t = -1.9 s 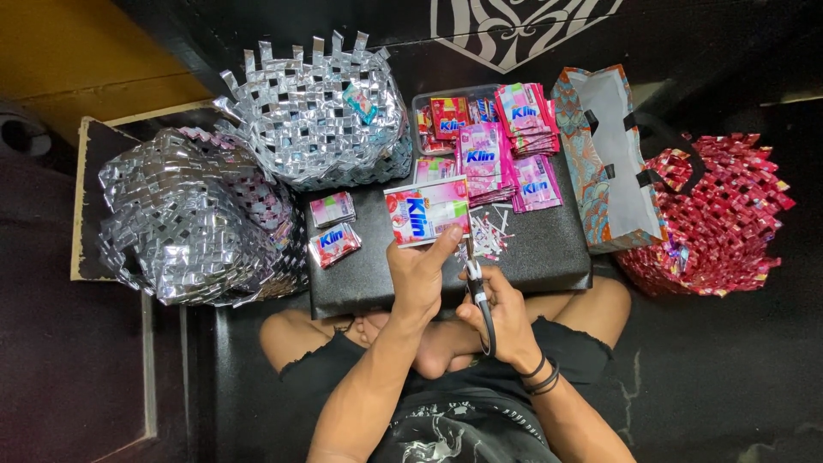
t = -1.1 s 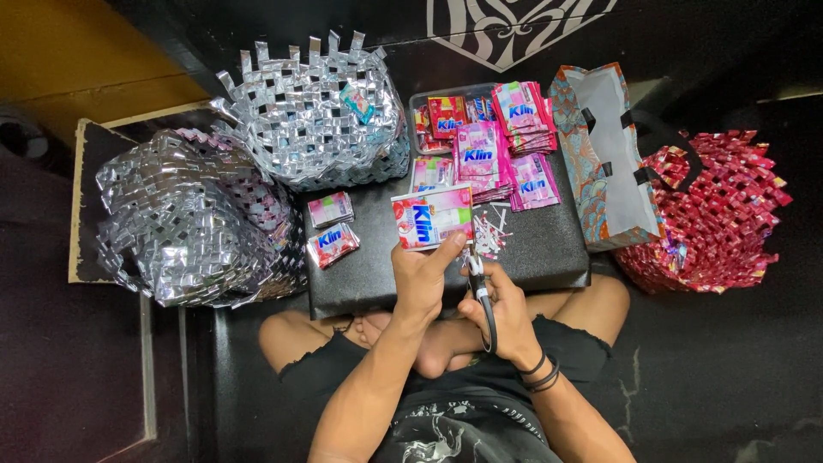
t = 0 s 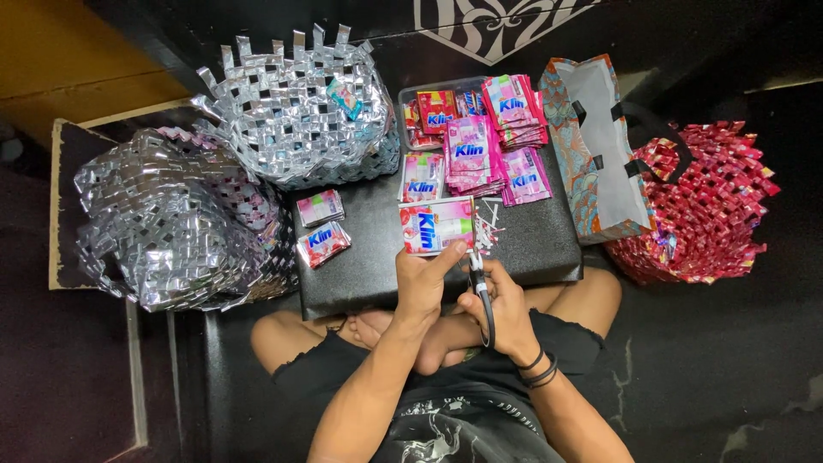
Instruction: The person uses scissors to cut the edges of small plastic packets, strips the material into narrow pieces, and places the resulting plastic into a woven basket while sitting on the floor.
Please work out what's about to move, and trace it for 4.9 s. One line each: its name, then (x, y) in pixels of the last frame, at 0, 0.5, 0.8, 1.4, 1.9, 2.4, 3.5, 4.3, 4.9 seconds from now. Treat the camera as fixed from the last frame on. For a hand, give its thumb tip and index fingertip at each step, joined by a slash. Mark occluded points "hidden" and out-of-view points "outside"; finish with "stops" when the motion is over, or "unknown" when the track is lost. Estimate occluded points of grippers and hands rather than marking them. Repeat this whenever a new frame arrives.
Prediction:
black and white scissors: (477, 273) (478, 272) (479, 273) (529, 218) (516, 222) (531, 205) stops
pink and white Klin packet: (437, 225) (442, 229) (446, 233) (458, 247) (453, 232) (428, 232) (456, 238) (461, 249) (458, 230)
left hand: (470, 248)/(453, 236) (467, 251)/(455, 247) (467, 251)/(457, 250) (468, 278)/(460, 257) (440, 246)/(437, 236) (424, 238)/(423, 232) (427, 250)/(438, 227) (436, 263)/(449, 254) (438, 245)/(438, 243)
right hand: (459, 296)/(466, 272) (460, 295)/(467, 277) (463, 291)/(469, 278) (494, 244)/(514, 214) (482, 251)/(502, 221) (526, 229)/(547, 211) (481, 250)/(476, 240) (491, 263)/(475, 256) (483, 236)/(485, 240)

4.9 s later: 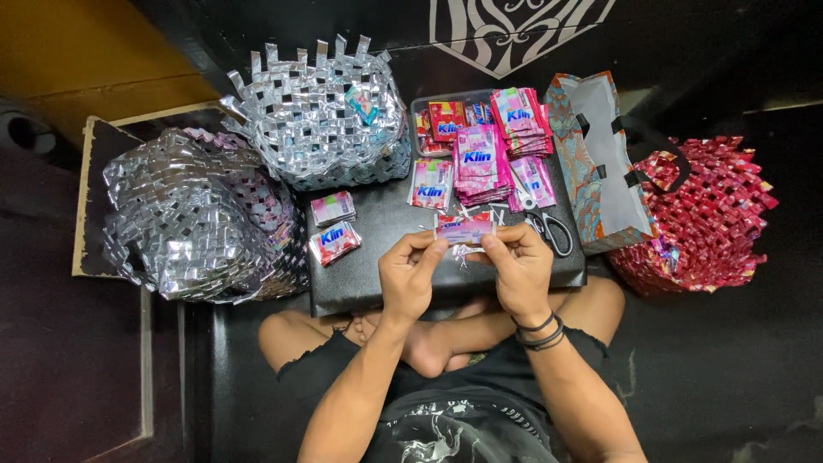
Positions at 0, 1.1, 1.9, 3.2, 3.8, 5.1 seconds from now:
pink and white Klin packet: (464, 230) (448, 238) (450, 247) (449, 243) (443, 239) (456, 233)
left hand: (444, 245)/(444, 242) (465, 242)/(433, 193) (462, 230)/(460, 226) (444, 221)/(444, 219) (439, 220)/(438, 216) (447, 212)/(444, 208)
right hand: (489, 237)/(490, 241) (471, 242)/(485, 243) (473, 242)/(475, 233) (466, 227)/(462, 229) (455, 241)/(454, 244) (462, 247)/(460, 253)

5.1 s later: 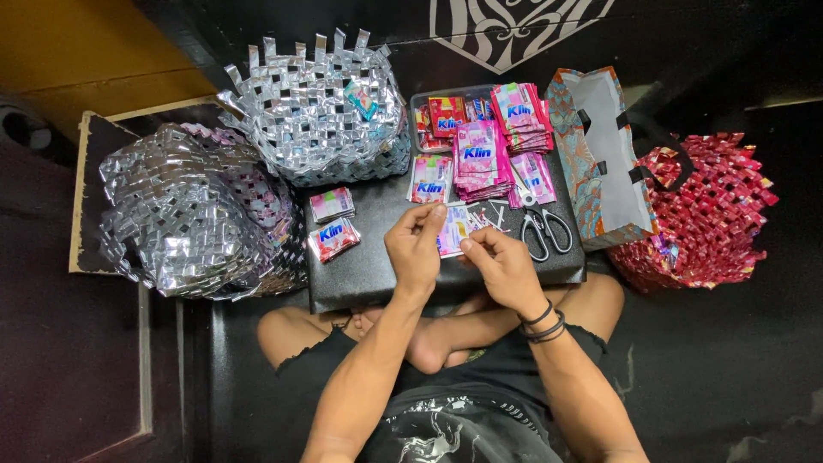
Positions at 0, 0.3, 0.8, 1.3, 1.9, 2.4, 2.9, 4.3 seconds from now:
pink and white Klin packet: (455, 230) (460, 223) (456, 223) (462, 241) (451, 259) (462, 257) (454, 236) (446, 212)
left hand: (446, 209)/(443, 205) (442, 204)/(435, 187) (458, 245)/(464, 246) (451, 239)/(447, 232) (459, 254)/(456, 243) (453, 248)/(455, 244) (446, 224)/(439, 217) (443, 228)/(433, 217)
right hand: (461, 244)/(459, 250) (476, 235)/(472, 242) (473, 237)/(474, 253) (468, 253)/(479, 221) (465, 255)/(465, 251) (475, 251)/(481, 250) (482, 241)/(481, 239) (544, 261)/(566, 253)

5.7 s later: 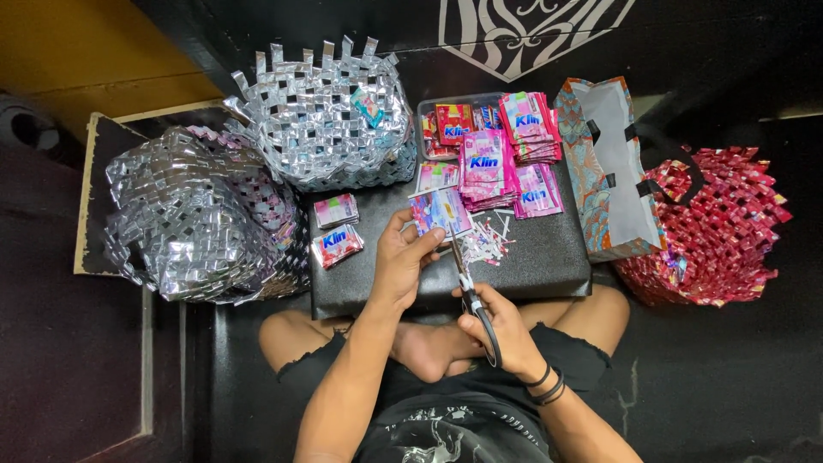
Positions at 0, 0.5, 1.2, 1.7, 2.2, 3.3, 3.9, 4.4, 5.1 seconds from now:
pink and white Klin packet: (440, 213) (439, 214) (438, 217) (440, 218) (438, 221) (441, 226) (440, 227) (443, 229) (446, 233)
left hand: (442, 232)/(424, 214) (442, 233)/(425, 215) (429, 198)/(412, 175) (430, 196)/(424, 187) (429, 196)/(424, 189) (432, 204)/(426, 196) (431, 204)/(427, 197) (434, 207)/(429, 200) (439, 210)/(434, 204)

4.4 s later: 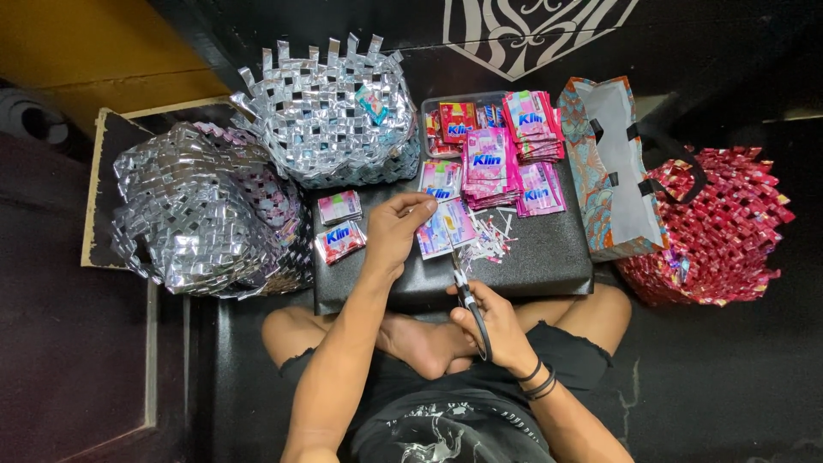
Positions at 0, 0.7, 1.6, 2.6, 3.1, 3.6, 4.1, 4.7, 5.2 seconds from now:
black and white scissors: (464, 286) (464, 283) (457, 283) (445, 281) (468, 246) (473, 235) (501, 229) (509, 239) (501, 231)
pink and white Klin packet: (445, 228) (447, 232) (438, 240) (418, 245) (434, 253) (438, 280) (435, 249) (436, 258) (434, 250)
left hand: (436, 205)/(431, 199) (441, 209)/(436, 202) (435, 218)/(431, 209) (419, 225)/(415, 217) (434, 230)/(429, 217) (455, 273)/(445, 234) (454, 245)/(454, 251) (469, 267)/(454, 259) (458, 247)/(451, 255)
right hand: (452, 311)/(450, 293) (453, 310)/(451, 291) (446, 308)/(445, 289) (435, 303)/(435, 289) (446, 268)/(460, 241) (457, 264)/(469, 225) (465, 249)/(486, 223) (469, 262)/(490, 232) (472, 258)/(484, 234)

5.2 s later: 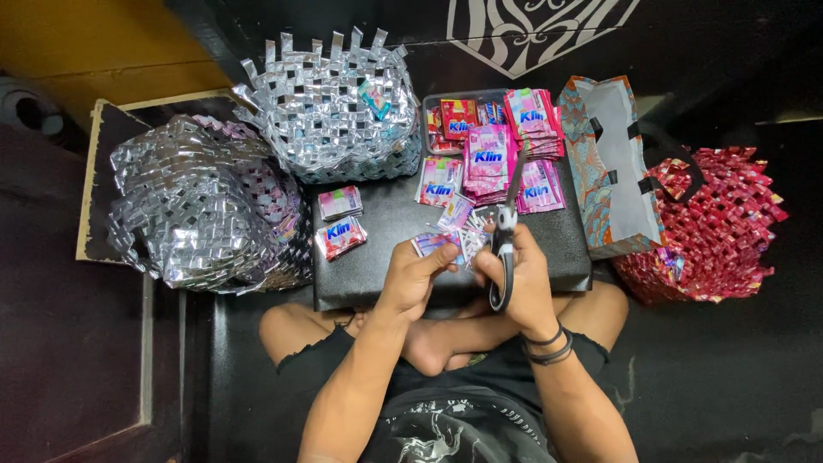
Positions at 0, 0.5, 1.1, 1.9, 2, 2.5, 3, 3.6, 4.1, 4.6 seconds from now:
black and white scissors: (505, 229) (475, 292) (477, 291) (481, 290) (482, 289) (492, 289) (510, 241) (507, 236) (529, 232) (530, 235)
pink and white Klin packet: (438, 247) (435, 233) (437, 235) (446, 234) (448, 234) (464, 239) (468, 268) (461, 247) (454, 245) (455, 255)
left hand: (463, 244)/(456, 253) (454, 230)/(450, 239) (455, 231)/(452, 238) (463, 230)/(460, 238) (467, 230)/(462, 238) (482, 235)/(476, 243) (474, 292)/(467, 250) (461, 248)/(453, 229) (467, 244)/(469, 237) (478, 261)/(466, 252)
right hand: (476, 256)/(488, 231) (469, 323)/(461, 303) (467, 318)/(461, 297) (469, 317)/(466, 298) (470, 316)/(468, 298) (481, 309)/(479, 298) (478, 265)/(504, 228) (477, 245)/(503, 223) (485, 246)/(512, 224) (484, 257)/(509, 230)

